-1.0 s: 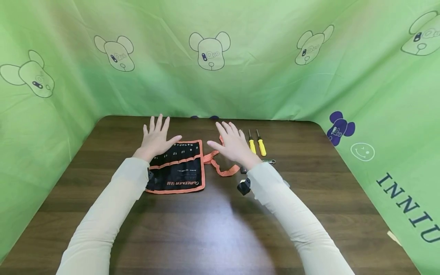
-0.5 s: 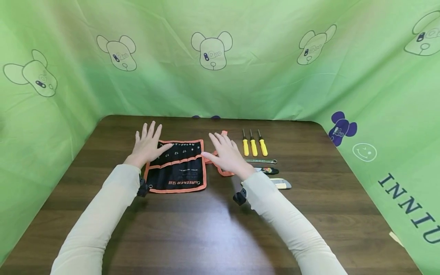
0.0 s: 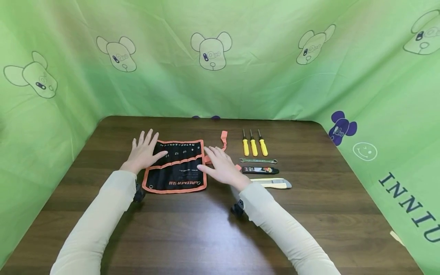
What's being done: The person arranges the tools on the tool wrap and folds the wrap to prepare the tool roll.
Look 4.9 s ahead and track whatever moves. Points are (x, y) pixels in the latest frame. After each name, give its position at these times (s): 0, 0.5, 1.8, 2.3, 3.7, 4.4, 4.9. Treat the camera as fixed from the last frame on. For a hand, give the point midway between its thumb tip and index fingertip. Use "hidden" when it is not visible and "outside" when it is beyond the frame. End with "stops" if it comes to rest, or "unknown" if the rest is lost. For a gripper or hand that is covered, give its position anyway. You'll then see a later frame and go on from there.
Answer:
black tool wrap with orange trim: (176, 167) (176, 167) (177, 169) (180, 171) (186, 168) (187, 168) (190, 167)
left hand: (174, 142) (172, 149) (171, 162) (168, 171) (173, 180) (176, 177) (180, 176)
right hand: (213, 156) (210, 170) (212, 175) (213, 172) (223, 160) (223, 159) (219, 164)

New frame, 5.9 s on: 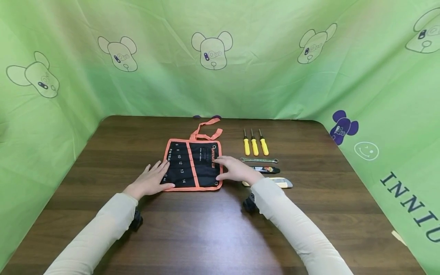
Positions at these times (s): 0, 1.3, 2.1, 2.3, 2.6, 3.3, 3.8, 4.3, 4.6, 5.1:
pale yellow utility knife: (273, 182) (273, 182) (273, 182) (273, 182) (273, 182) (266, 183) (256, 178) (241, 175) (232, 176) (225, 179)
right hand: (226, 169) (270, 158) (287, 175) (288, 179) (289, 181) (290, 184) (279, 178) (265, 175) (257, 177) (250, 179)

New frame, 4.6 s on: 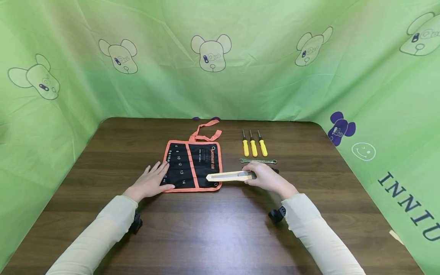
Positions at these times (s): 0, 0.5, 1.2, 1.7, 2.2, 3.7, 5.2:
pale yellow utility knife: (231, 176) (224, 179) (211, 182) (207, 182) stops
right hand: (256, 177) (249, 179) (235, 182) (229, 182) (221, 184) (221, 169) (272, 154)

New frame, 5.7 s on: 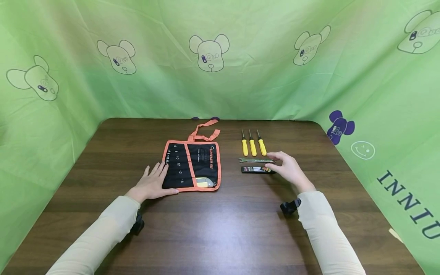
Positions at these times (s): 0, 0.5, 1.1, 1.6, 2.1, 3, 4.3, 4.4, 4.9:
black blade case: (258, 170) (258, 170) (259, 169) (259, 171) (257, 170) (241, 163) (214, 168) stops
right hand: (278, 160) (279, 166) (277, 170) (277, 171) (276, 171) (260, 163) (231, 168) stops

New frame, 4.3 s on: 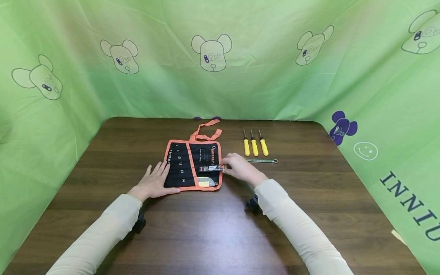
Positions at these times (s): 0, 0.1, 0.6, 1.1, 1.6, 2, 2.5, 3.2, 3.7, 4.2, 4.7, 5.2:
black blade case: (215, 168) (214, 168) (214, 169) (213, 170) (214, 170) (214, 171) (214, 171) (211, 171) (209, 170) stops

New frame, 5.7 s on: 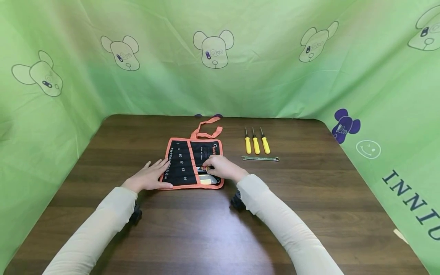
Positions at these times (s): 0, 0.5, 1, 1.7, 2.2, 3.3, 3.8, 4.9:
silver wrench: (261, 158) (261, 158) (261, 158) (261, 158) (261, 158) (260, 160) (258, 161) (231, 155)
right hand: (216, 169) (210, 165) (210, 165) (246, 143) (275, 147) (286, 163) (285, 166) (258, 158)

